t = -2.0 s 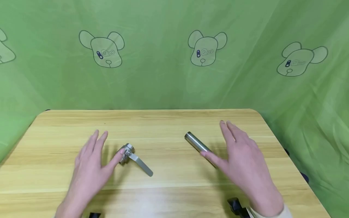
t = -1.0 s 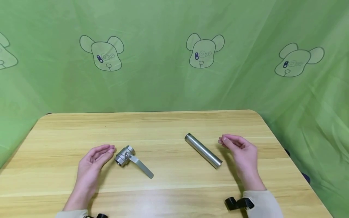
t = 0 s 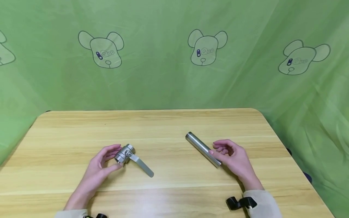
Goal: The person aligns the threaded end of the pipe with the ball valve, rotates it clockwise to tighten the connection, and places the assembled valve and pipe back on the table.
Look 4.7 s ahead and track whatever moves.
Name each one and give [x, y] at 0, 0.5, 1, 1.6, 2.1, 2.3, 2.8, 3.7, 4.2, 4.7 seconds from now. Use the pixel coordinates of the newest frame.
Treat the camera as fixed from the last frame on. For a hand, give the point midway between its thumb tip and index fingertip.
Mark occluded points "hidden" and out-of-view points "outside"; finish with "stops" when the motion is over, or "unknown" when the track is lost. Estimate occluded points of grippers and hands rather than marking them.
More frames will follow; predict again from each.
steel ball valve with lever handle: [129, 155] [129, 155] [129, 155] [128, 152] [125, 152] [127, 153] [139, 157] [144, 162] [140, 160] [143, 162]
threaded steel pipe: [204, 150] [205, 148] [205, 148] [205, 147] [201, 144] [199, 145] [187, 152] [178, 156] [174, 155] [175, 155]
left hand: [132, 153] [138, 153] [136, 154] [135, 151] [133, 150] [136, 151] [149, 156] [153, 160] stops
right hand: [220, 147] [218, 153] [218, 154] [218, 155] [219, 147] [218, 147] [209, 150] [202, 150] [198, 148] [198, 147]

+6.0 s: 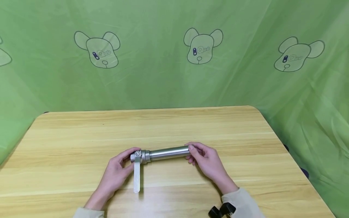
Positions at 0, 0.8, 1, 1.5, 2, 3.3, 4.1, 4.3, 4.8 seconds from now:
right hand: [195, 146] [193, 149] [194, 152] [194, 151] [195, 149] [195, 149] [195, 151] [196, 153] [196, 150]

